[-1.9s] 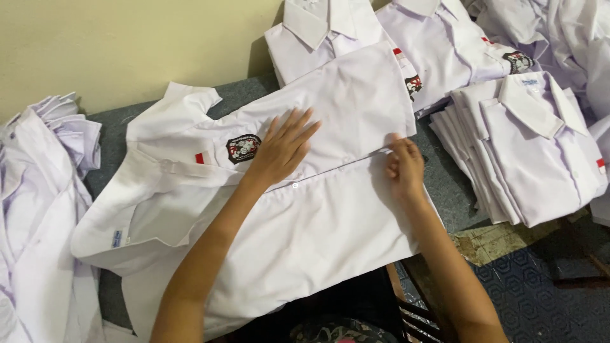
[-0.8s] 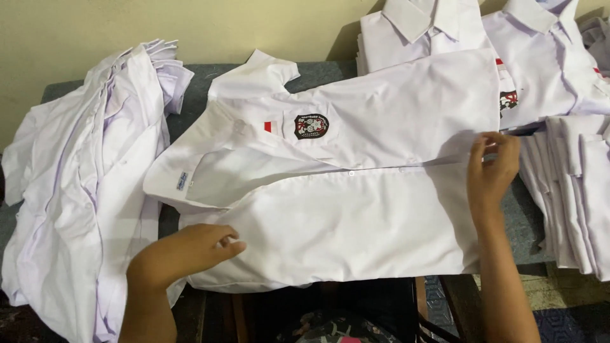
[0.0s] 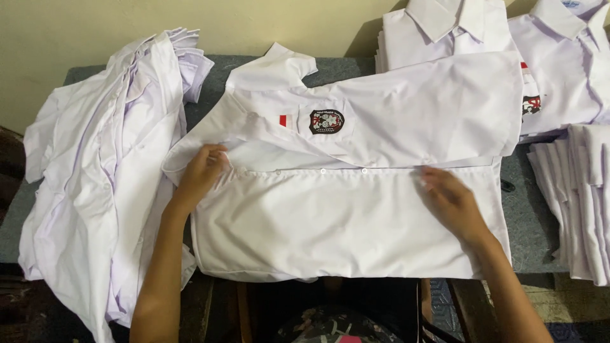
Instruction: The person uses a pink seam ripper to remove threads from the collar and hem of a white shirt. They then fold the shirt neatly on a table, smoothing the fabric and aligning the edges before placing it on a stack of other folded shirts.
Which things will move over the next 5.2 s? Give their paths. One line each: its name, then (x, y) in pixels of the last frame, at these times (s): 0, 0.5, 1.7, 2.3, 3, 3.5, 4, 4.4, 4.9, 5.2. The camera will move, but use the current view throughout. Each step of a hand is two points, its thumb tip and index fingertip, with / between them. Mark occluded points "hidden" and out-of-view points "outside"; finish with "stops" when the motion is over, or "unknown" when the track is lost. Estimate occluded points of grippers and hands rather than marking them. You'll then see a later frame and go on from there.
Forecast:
left hand: (225, 158)/(224, 148) (226, 133)/(209, 95) (214, 152)/(213, 148) (197, 162)/(207, 164) (284, 149)/(274, 129) (269, 133)/(260, 113) (253, 127)/(231, 110) (344, 122)/(341, 94) (346, 124)/(340, 100) (345, 124)/(340, 100)
right hand: (423, 184)/(417, 180) (490, 155)/(503, 155) (503, 149)/(512, 154) (512, 146)/(520, 152) (381, 150)/(376, 136) (397, 115)/(398, 94) (493, 79)/(516, 65) (348, 131)/(345, 103) (426, 100)/(434, 71) (482, 81)/(504, 59)

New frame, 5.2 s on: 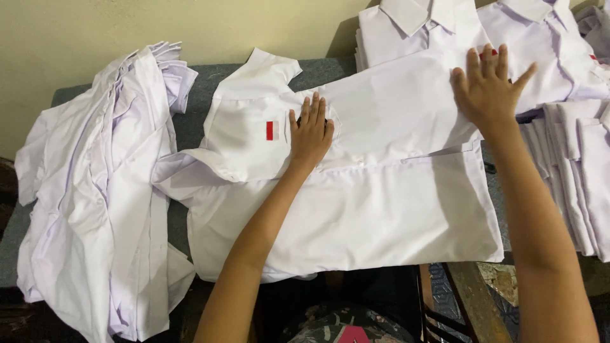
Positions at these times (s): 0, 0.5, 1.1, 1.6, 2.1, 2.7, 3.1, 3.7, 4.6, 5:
pink and black thread snips: (491, 169) (491, 169) (491, 169) (491, 169) (491, 169) (491, 169) (491, 169) (484, 177) (450, 153) (442, 150)
left hand: (329, 122)/(322, 99) (276, 109)/(256, 89) (276, 111)/(257, 93) (254, 111)/(232, 100) (258, 111)/(234, 97) (271, 104)/(264, 84) (400, 175)/(422, 156) (502, 234)/(504, 231) (383, 157)/(390, 148) (426, 168)/(425, 172)
right hand: (453, 68)/(473, 46) (311, 92)/(307, 85) (303, 57)/(305, 55) (230, 86)/(229, 80) (246, 70)/(240, 57) (345, 186)/(337, 166) (434, 209)/(432, 183) (492, 169)/(494, 151) (442, 162)/(452, 164) (424, 149)/(429, 163)

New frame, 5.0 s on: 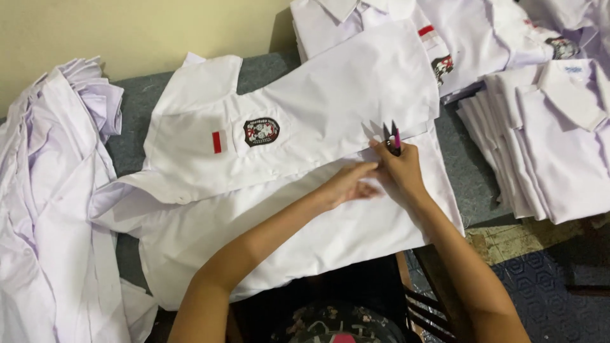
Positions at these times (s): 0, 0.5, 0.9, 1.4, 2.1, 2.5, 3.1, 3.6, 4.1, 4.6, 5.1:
pink and black thread snips: (393, 139) (419, 135) (400, 142) (409, 141) (390, 139) (388, 148) (383, 146) (382, 147) (383, 146) (383, 147) (400, 142)
left hand: (376, 164)/(378, 166) (363, 143)/(370, 149) (367, 145)/(367, 150) (368, 147)/(368, 148) (350, 143)/(361, 156) (350, 138)/(362, 155) (351, 137)/(363, 152) (351, 137)/(362, 151) (352, 138)/(359, 154) (352, 139)/(364, 154) (353, 139)/(364, 155)
right hand: (372, 144)/(379, 157) (400, 131)/(400, 126) (382, 140)/(395, 128) (377, 139)/(389, 127) (379, 143)/(388, 124) (381, 151)/(381, 136) (381, 149)/(379, 134) (380, 148)/(381, 134) (381, 148)/(382, 138) (381, 147)/(382, 139) (382, 145)/(389, 131)

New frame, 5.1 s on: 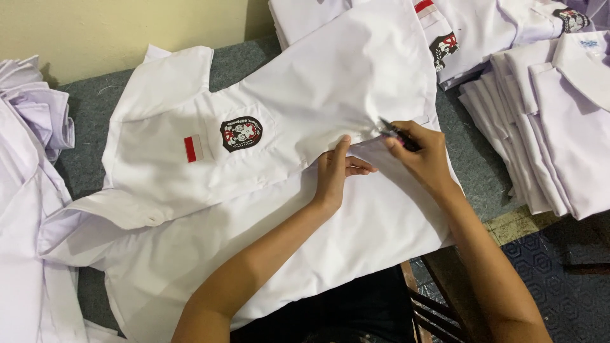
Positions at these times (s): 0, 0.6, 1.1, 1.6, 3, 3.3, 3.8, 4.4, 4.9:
pink and black thread snips: (400, 135) (384, 146) (493, 99) (393, 124) (225, 145) (227, 146) (231, 155) (231, 161) (232, 161)
left hand: (348, 137)/(362, 154) (351, 137)/(364, 153) (366, 140)/(399, 158) (336, 180)/(342, 176) (208, 170)/(206, 161) (207, 162)/(204, 164) (206, 159)/(202, 159) stops
right hand: (382, 141)/(388, 124) (375, 148)/(376, 135) (481, 87)/(487, 117) (372, 125)/(379, 113) (223, 153)/(220, 135) (223, 152)/(222, 137) (228, 163)/(229, 146) (227, 167)/(238, 160) (228, 167)/(238, 160)

